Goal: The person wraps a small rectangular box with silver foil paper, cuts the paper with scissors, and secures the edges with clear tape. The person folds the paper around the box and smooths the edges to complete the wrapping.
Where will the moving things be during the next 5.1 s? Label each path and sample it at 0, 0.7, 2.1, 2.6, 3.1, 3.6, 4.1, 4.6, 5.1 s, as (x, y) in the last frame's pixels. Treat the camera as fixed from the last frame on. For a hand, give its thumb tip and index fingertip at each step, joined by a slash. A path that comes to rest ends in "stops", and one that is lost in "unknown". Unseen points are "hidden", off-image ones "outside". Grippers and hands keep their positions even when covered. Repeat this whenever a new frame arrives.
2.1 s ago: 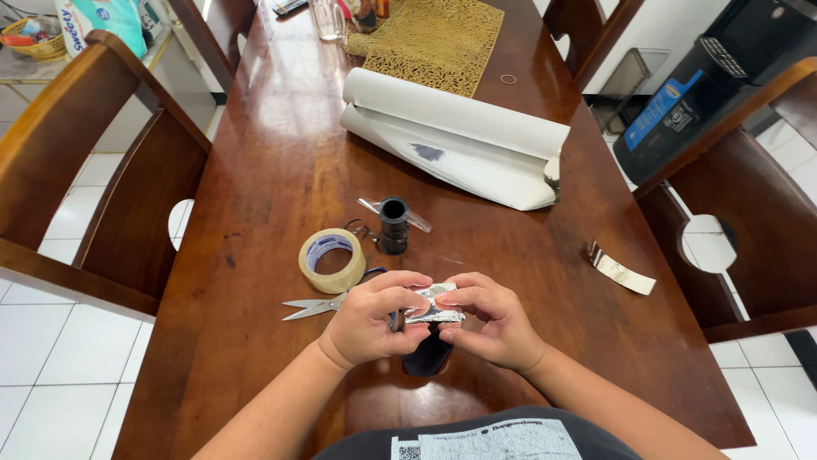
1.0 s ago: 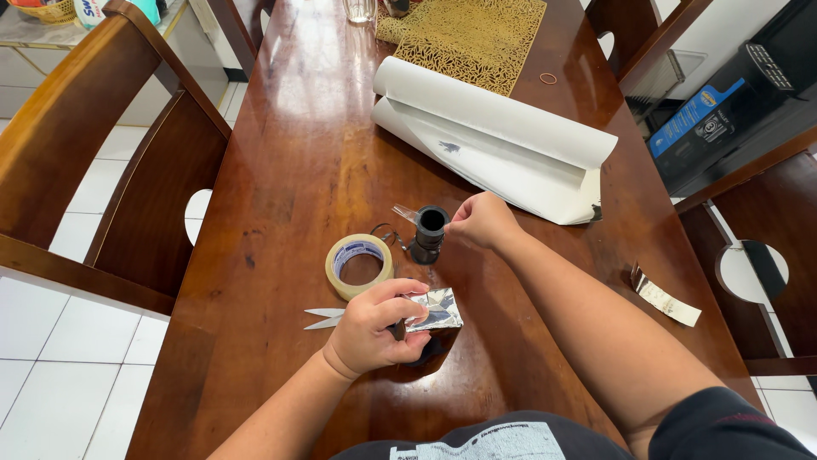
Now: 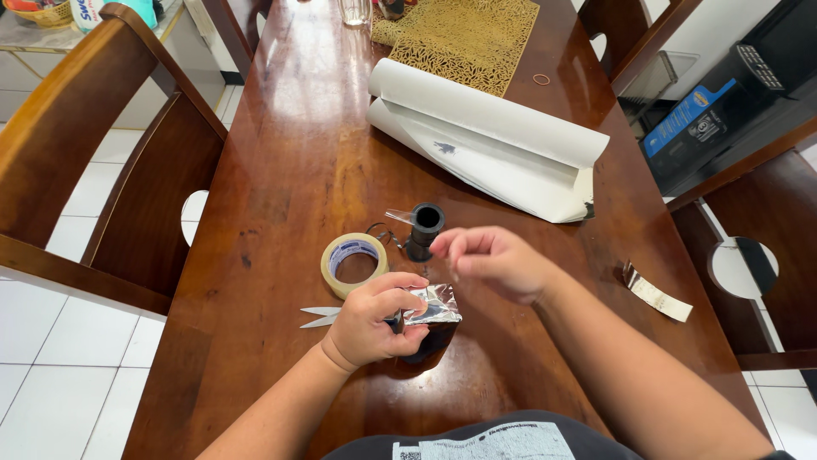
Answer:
small box wrapped in silver foil paper: (430, 310) (455, 330) (463, 339) (464, 338) (467, 336) (465, 323) (472, 314) (499, 317) (524, 300)
strip of clear tape: (453, 271) (462, 308) (460, 321) (458, 324) hidden hidden hidden hidden hidden
left hand: (420, 330)/(419, 307) (443, 346)/(443, 322) (451, 352)/(447, 322) (454, 352)/(443, 308) (463, 354)/(448, 305) (453, 343)/(450, 323) (462, 340)/(457, 305) (485, 349)/(486, 288) (498, 349)/(530, 329)
right hand: (462, 265)/(462, 264) (458, 306)/(463, 305) (465, 328)/(465, 315) (463, 333)/(457, 308) (449, 322)/(445, 279) (486, 312)/(463, 274) (484, 340)/(471, 304) (522, 335)/(512, 291) (539, 308)/(515, 299)

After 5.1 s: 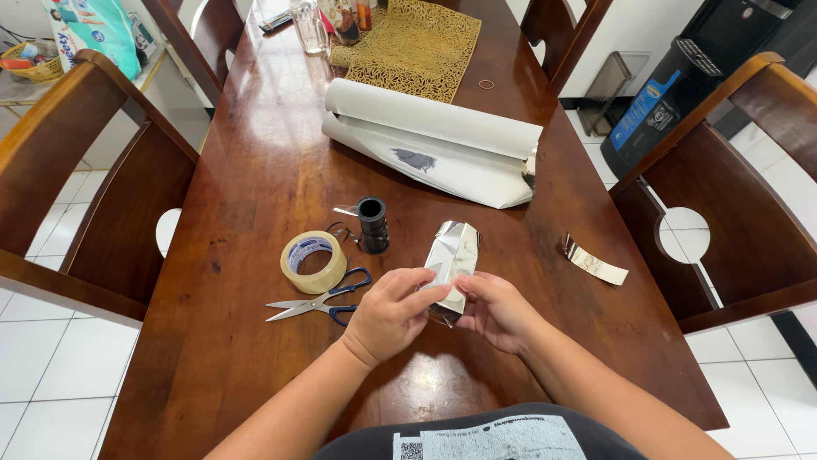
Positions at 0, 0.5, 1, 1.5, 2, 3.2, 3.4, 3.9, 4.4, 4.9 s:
small box wrapped in silver foil paper: (448, 268) (443, 294) stops
left hand: (423, 311)/(442, 287) (425, 309)/(423, 283) (425, 312)/(420, 289) (424, 313)/(419, 289) (421, 304)/(421, 294) (434, 314)/(426, 279) (435, 315)/(428, 281) (436, 319)/(423, 273) (434, 318)/(432, 309) (436, 316)/(434, 309)
right hand: (465, 276)/(450, 274) (448, 323)/(449, 287) (453, 316)/(468, 279) (454, 313)/(455, 285) (456, 307)/(459, 295) (455, 313)/(459, 301) (451, 311)/(458, 297) (453, 311)/(460, 301) (448, 314)/(456, 305) (452, 316)/(461, 310)

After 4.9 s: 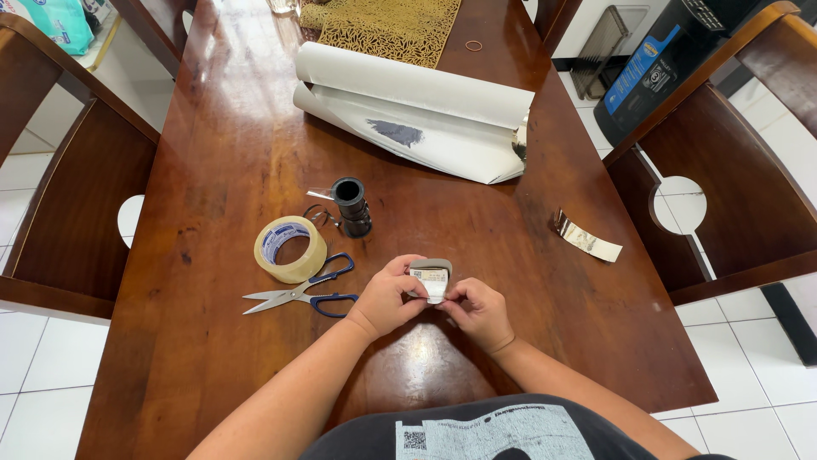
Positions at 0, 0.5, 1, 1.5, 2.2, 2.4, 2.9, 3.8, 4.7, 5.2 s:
right hand: (442, 302)/(452, 297) (439, 307)/(440, 295) (440, 304)/(440, 295) (442, 303)/(445, 296) (441, 306)/(451, 298) (441, 304)/(450, 298) (436, 305)/(439, 301) (432, 305)/(436, 303) (435, 303)/(436, 298) (442, 279)/(439, 270)

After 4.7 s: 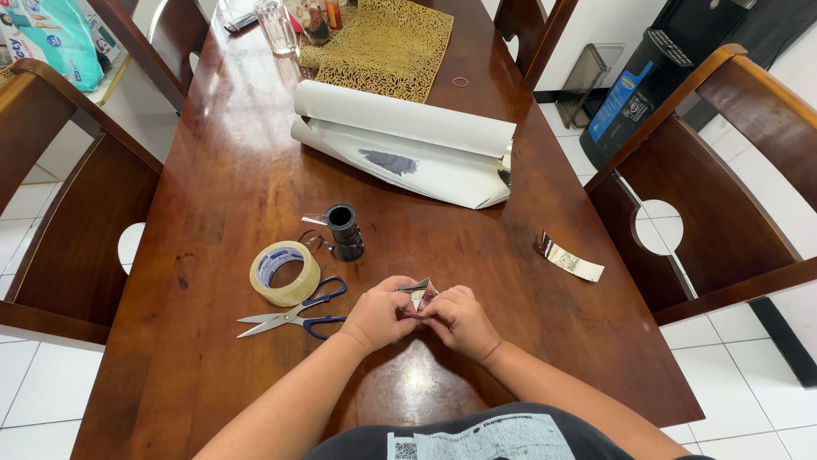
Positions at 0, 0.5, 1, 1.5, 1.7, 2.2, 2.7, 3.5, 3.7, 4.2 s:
left hand: (414, 324)/(408, 317) (416, 322)/(412, 308) (417, 325)/(415, 276) (418, 329)/(415, 274) (421, 298)/(418, 266) (421, 301)/(419, 289) (414, 301)/(412, 294) stops
right hand: (426, 321)/(426, 316) (434, 298)/(430, 289) (432, 303)/(431, 294) (427, 305)/(429, 293) (426, 308)/(429, 288) (431, 305)/(427, 295) (432, 300)/(431, 296) (425, 294)/(425, 292) (421, 291)/(423, 291) (419, 290)/(423, 282)

